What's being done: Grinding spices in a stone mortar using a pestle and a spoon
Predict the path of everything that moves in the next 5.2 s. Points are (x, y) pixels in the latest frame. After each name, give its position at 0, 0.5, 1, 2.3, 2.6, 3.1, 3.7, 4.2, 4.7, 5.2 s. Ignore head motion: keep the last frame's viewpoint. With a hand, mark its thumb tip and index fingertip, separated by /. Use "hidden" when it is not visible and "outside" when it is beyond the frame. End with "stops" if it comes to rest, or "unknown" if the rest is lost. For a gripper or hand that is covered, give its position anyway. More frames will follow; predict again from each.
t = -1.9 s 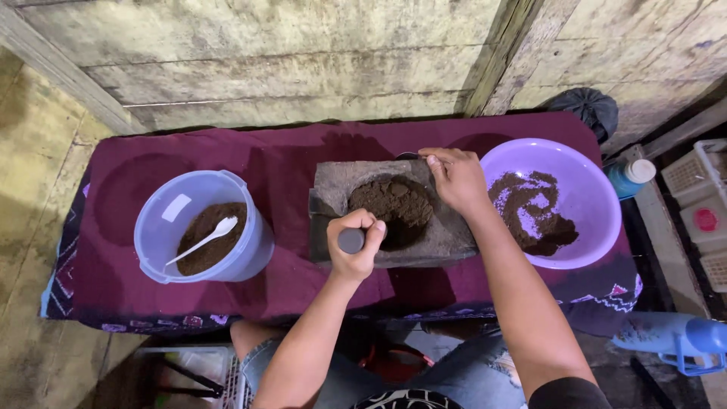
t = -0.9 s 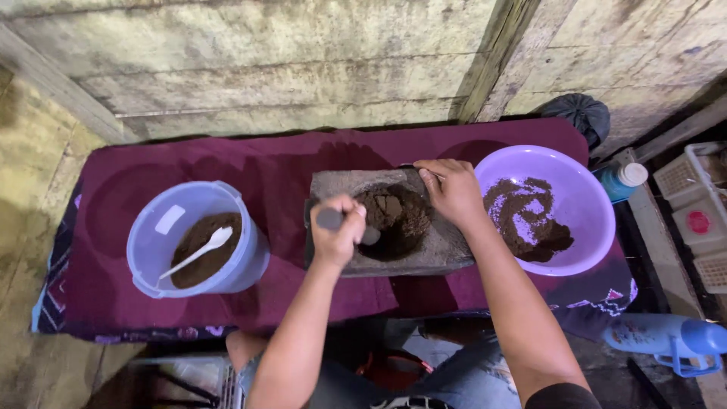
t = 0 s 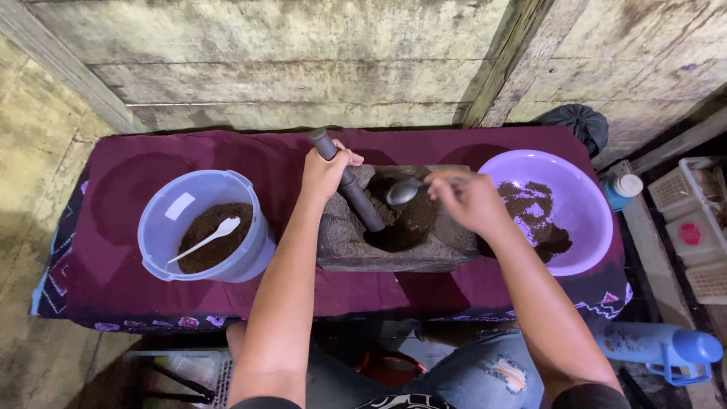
metal spoon: (423, 185) (412, 182) (457, 199) (409, 179) (409, 214) (419, 216) (417, 207) (420, 212) (419, 204) (399, 214)
right hand: (436, 181)/(427, 184) (415, 175)/(407, 178) (466, 213)/(458, 209) (412, 187)/(410, 188) (415, 228)/(406, 224) (424, 225)/(420, 224) (419, 216)/(423, 219) (431, 224)/(419, 220) (416, 199)/(417, 204) (403, 206)/(402, 213)

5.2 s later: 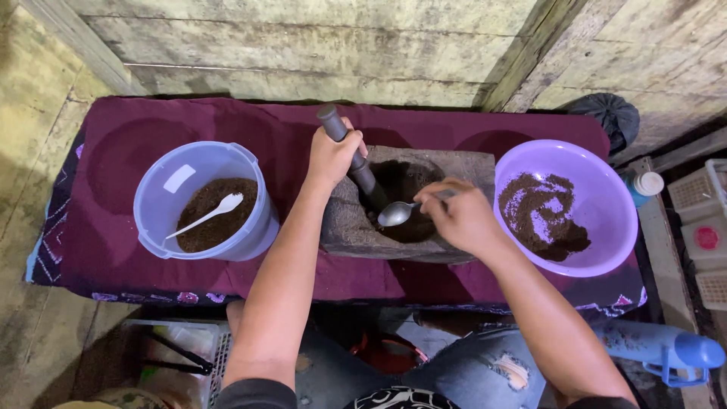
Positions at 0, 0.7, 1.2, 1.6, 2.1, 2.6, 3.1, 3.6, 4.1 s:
dark grey cylindrical pestle: (356, 162) (354, 158) (357, 162) (356, 160) (354, 158) (361, 166) (375, 219) (388, 240) (389, 226)
metal spoon: (416, 204) (411, 212) (441, 169) (447, 167) (456, 164) hidden hidden hidden hidden
left hand: (362, 134)/(360, 146) (364, 133)/(361, 148) (364, 134)/(361, 147) (363, 133)/(359, 147) (363, 134)/(358, 147) (369, 123)/(362, 127) (387, 191)/(387, 214) (402, 219)/(397, 244) (405, 201)/(396, 227)
right hand: (420, 197)/(418, 204) (417, 209)/(410, 211) (447, 180)/(440, 174) (440, 217)/(439, 221) (478, 160)/(462, 160) (433, 150)/(432, 151) (434, 152)/(432, 153) stops

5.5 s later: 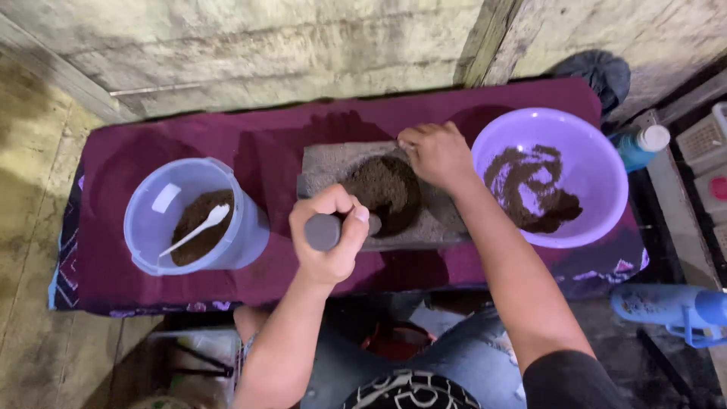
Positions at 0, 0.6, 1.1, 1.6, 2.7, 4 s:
dark grey cylindrical pestle: (344, 227) (356, 217) (355, 220) (357, 224) (352, 230) (356, 223)
left hand: (364, 207)/(348, 233) (372, 199)/(361, 217) (370, 204)/(359, 223) (372, 201)/(361, 222) (373, 214)/(358, 236) (373, 207)/(359, 226)

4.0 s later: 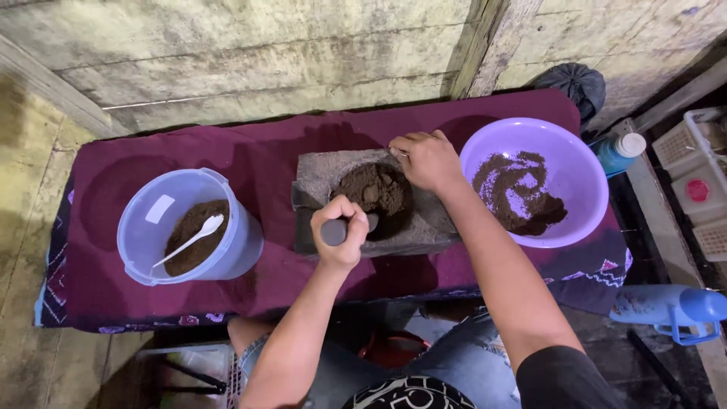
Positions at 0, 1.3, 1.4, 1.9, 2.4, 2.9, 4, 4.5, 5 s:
dark grey cylindrical pestle: (349, 227) (332, 232) (348, 216) (347, 222) (349, 222) (350, 228) (337, 228) (351, 225) (351, 225)
left hand: (365, 212)/(352, 231) (349, 213)/(343, 237) (361, 197)/(357, 209) (362, 205)/(352, 221) (364, 206)/(350, 224) (370, 210)/(357, 227) (345, 214)/(330, 234) (371, 208)/(357, 229) (369, 207)/(353, 231)

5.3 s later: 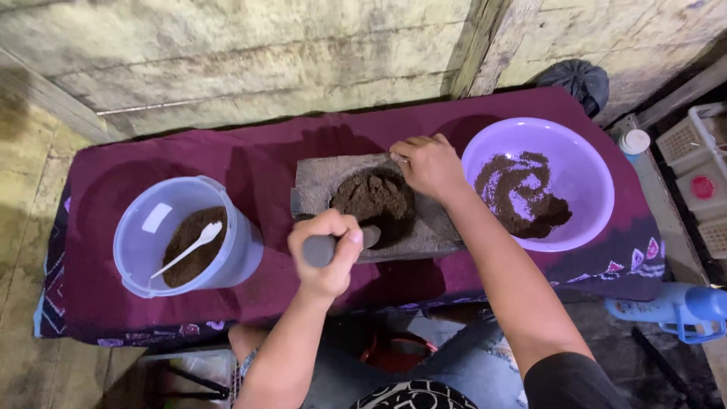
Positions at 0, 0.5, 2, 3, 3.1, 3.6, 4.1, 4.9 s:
dark grey cylindrical pestle: (343, 243) (343, 238) (334, 227) (316, 228) stops
metal spoon: hidden hidden (419, 133) (390, 188) (400, 180) (348, 176) (388, 198) (369, 187)
left hand: (360, 227)/(342, 250) (364, 224)/(344, 245) (344, 211)/(332, 230) (315, 210)/(315, 229) stops
right hand: (398, 158)/(398, 160) (395, 155)/(396, 156) (427, 140)/(413, 134) (400, 202)/(396, 199) (404, 195)/(403, 191) (359, 181)/(352, 180) (395, 191)/(391, 195) (397, 199)/(402, 199)

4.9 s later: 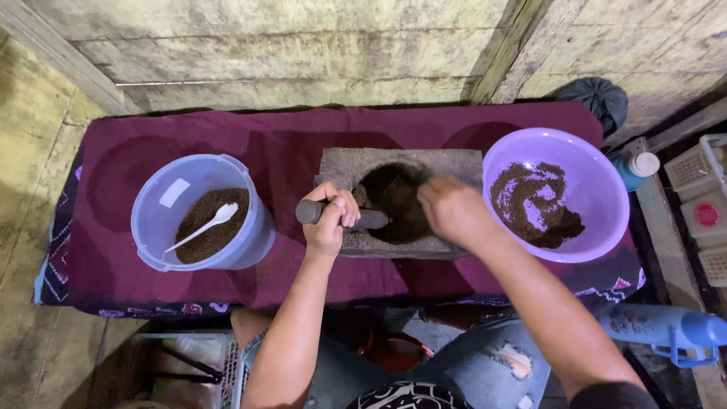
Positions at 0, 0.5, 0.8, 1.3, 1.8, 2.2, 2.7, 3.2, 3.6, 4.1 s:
dark grey cylindrical pestle: (342, 216) (341, 216) (342, 215) (342, 216) (366, 224) (363, 225) (376, 220) (370, 229) (371, 234) (355, 230)
metal spoon: (398, 182) (387, 174) (398, 181) (427, 138) hidden hidden hidden hidden hidden hidden
left hand: (344, 198)/(341, 216) (343, 199)/(342, 216) (344, 198)/(342, 216) (345, 199)/(342, 216) (386, 207)/(370, 227) (388, 207)/(370, 235) (398, 199)/(386, 223) (391, 213)/(378, 235) (393, 217)/(373, 244) (378, 215)/(357, 244)
right hand: (422, 197)/(425, 198) (398, 181)/(395, 181) (396, 182)/(391, 183) (436, 137)/(429, 136) (431, 143)/(428, 143) (431, 146)/(428, 149) (429, 152)/(421, 150) (427, 155)/(425, 154) stops

